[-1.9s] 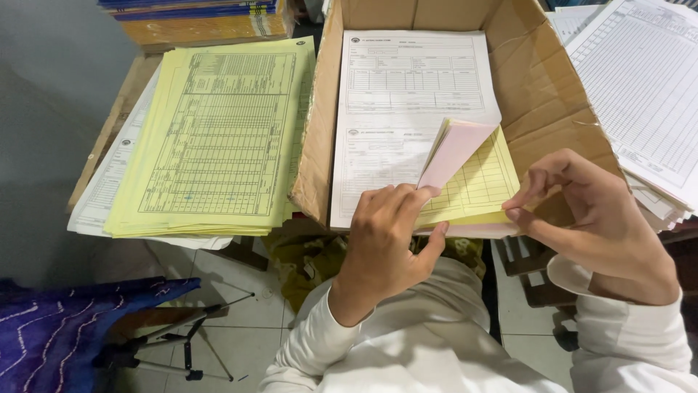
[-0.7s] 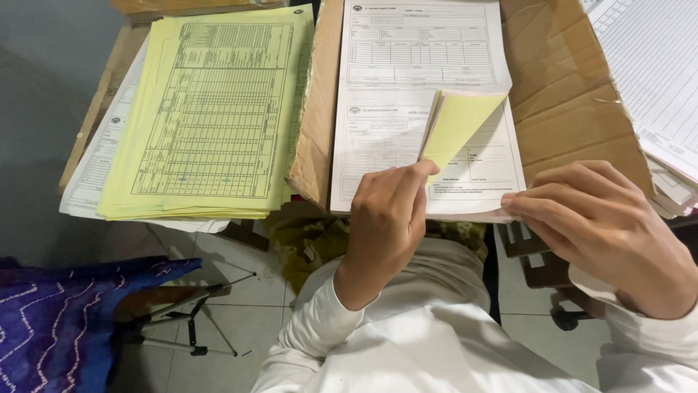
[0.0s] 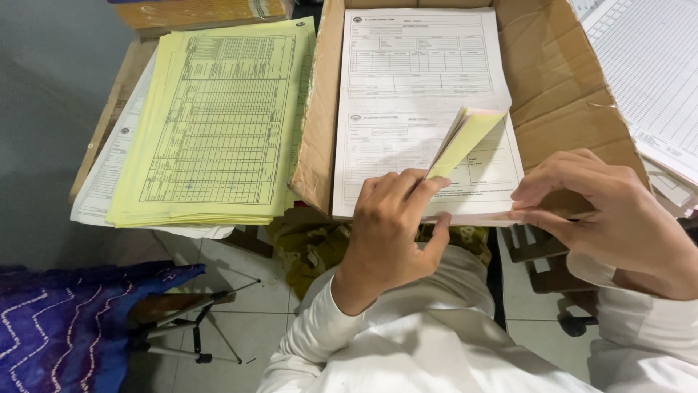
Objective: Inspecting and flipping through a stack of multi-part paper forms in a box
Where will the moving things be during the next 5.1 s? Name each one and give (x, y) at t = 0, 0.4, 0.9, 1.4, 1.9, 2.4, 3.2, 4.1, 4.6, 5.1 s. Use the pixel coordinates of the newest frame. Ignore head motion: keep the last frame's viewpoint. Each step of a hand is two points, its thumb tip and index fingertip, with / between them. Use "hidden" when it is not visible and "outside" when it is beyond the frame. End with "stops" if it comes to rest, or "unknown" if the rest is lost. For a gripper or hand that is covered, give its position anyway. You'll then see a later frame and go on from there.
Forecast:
left hand: (445, 216)/(444, 183) (450, 202)/(444, 183) (444, 199)/(442, 185) (428, 183)/(419, 196) (419, 180)/(421, 166) (449, 219)/(449, 182) (434, 188)/(427, 196) (457, 211)/(445, 188) (418, 187)/(435, 161) (411, 197)/(443, 177)
right hand: (522, 222)/(520, 200) (514, 206)/(523, 185) (518, 202)/(515, 166) (524, 214)/(510, 198) (517, 209)/(510, 203) (512, 202)/(522, 203) (509, 211)/(548, 150) (528, 181)/(528, 178) (508, 231)/(504, 196) (516, 219)/(509, 204)

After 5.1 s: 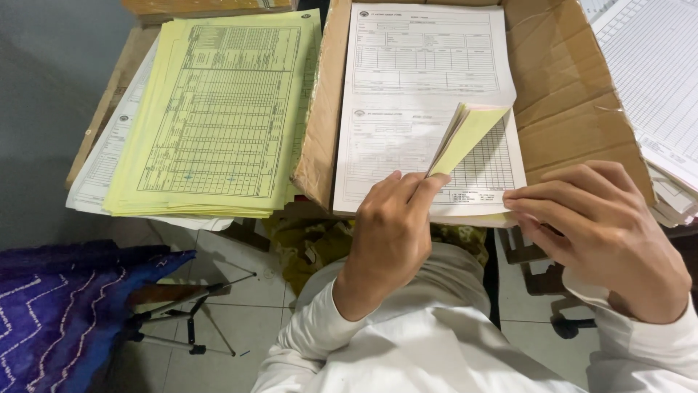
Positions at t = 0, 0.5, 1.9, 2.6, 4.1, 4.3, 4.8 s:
left hand: (412, 194)/(445, 175) (444, 223)/(444, 187) (427, 188)/(425, 190) (445, 219)/(450, 187) (433, 194)/(451, 182) (430, 199)/(447, 180) (457, 222)/(452, 192)
right hand: (517, 219)/(510, 204) (518, 223)/(516, 219) (512, 225)/(506, 213) (517, 205)/(519, 197) (520, 209)/(506, 198) (509, 210)/(509, 201) (510, 211)/(518, 210)

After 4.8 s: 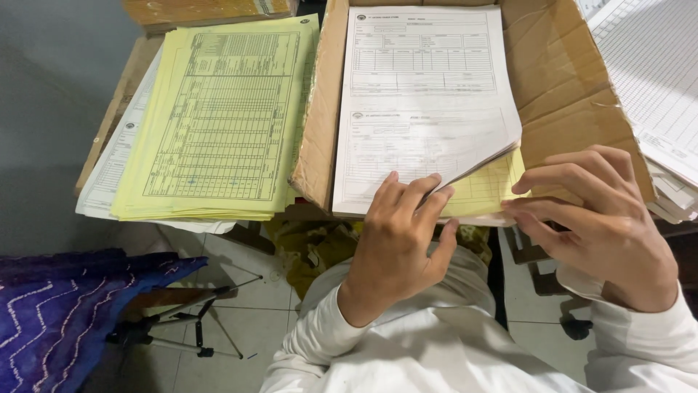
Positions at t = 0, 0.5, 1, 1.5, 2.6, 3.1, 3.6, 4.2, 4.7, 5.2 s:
left hand: (455, 221)/(450, 192) (450, 215)/(450, 198) (434, 196)/(440, 196) (421, 191)/(447, 168) (417, 211)/(446, 183) (453, 209)/(451, 192) (437, 190)/(436, 190) (434, 185)/(430, 192) (417, 190)/(450, 172) (445, 205)/(450, 193)
right hand: (508, 210)/(516, 209) (510, 213)/(511, 202) (507, 220)/(529, 188) (513, 224)/(517, 207) (519, 210)/(513, 189) (525, 177)/(519, 178) (509, 224)/(505, 206) (529, 227)/(500, 210) (516, 212)/(515, 203) (511, 203)/(517, 187)

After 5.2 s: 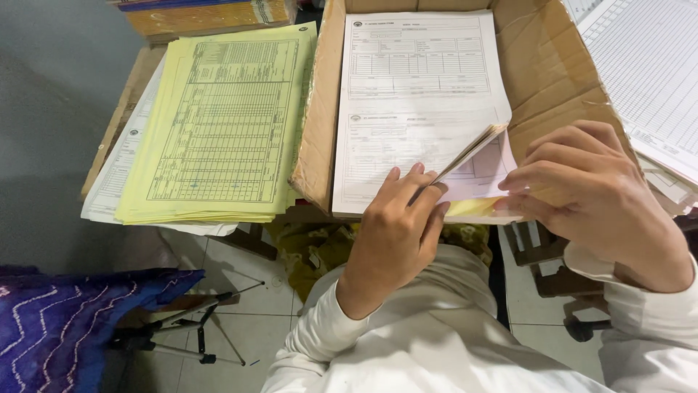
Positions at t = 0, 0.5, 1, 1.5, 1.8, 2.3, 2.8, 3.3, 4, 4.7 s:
left hand: (442, 205)/(446, 193) (420, 193)/(438, 178) (455, 218)/(441, 186) (428, 189)/(424, 183) (421, 187)/(439, 176) (420, 190)/(439, 176) (417, 194)/(441, 175) (451, 215)/(444, 177) (430, 189)/(432, 187) (423, 198)/(442, 176)
right hand: (507, 202)/(512, 186) (502, 214)/(499, 207) (499, 185)/(503, 189) (494, 224)/(497, 194) (505, 229)/(495, 208) (516, 229)/(498, 203) (514, 211)/(511, 198) (493, 206)/(493, 191) (516, 226)/(511, 206) (514, 218)/(516, 210)

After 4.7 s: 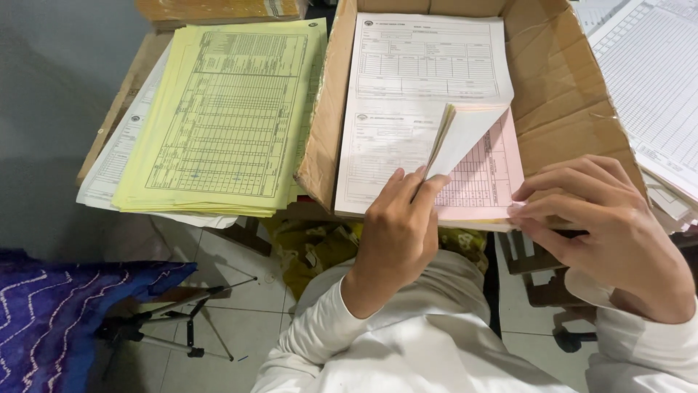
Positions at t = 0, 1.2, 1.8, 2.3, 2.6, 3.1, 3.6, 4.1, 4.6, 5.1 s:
left hand: (426, 199)/(447, 178) (422, 193)/(446, 173) (423, 193)/(450, 177) (452, 226)/(451, 183) (439, 208)/(448, 188) (420, 186)/(446, 160) (429, 194)/(448, 174) (421, 195)/(448, 174) (435, 192)/(448, 177) (442, 195)/(447, 179)
right hand: (516, 225)/(518, 217) (512, 230)/(514, 202) (517, 218)/(522, 213) (523, 216)/(525, 211) (516, 187)/(519, 189) (502, 227)/(495, 209) (501, 212)/(508, 214) (496, 222)/(495, 170) (499, 201)/(492, 176) (502, 206)/(512, 169)

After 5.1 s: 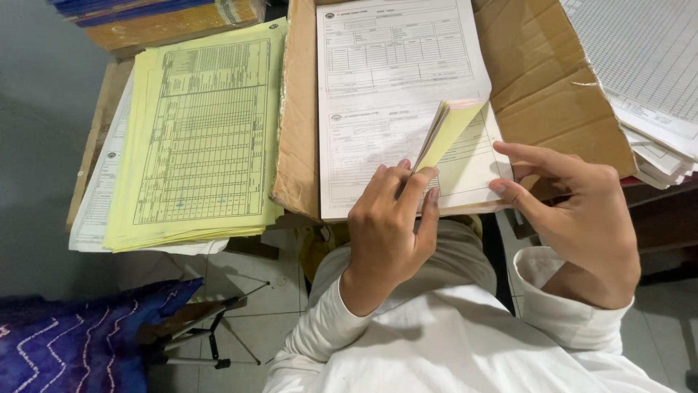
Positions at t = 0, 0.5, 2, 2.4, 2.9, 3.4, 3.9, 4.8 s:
left hand: (432, 189)/(434, 171) (441, 204)/(439, 174) (400, 183)/(434, 164) (430, 192)/(435, 172) (404, 184)/(429, 164) (414, 189)/(434, 170) (445, 207)/(437, 173) (420, 184)/(420, 189)
right hand: (495, 188)/(501, 149) (487, 177)/(506, 157) (495, 170)/(527, 205) (501, 166)/(496, 165) (503, 208)/(495, 194) (506, 218)/(489, 197) (505, 202)/(510, 192) (505, 207)/(509, 182)

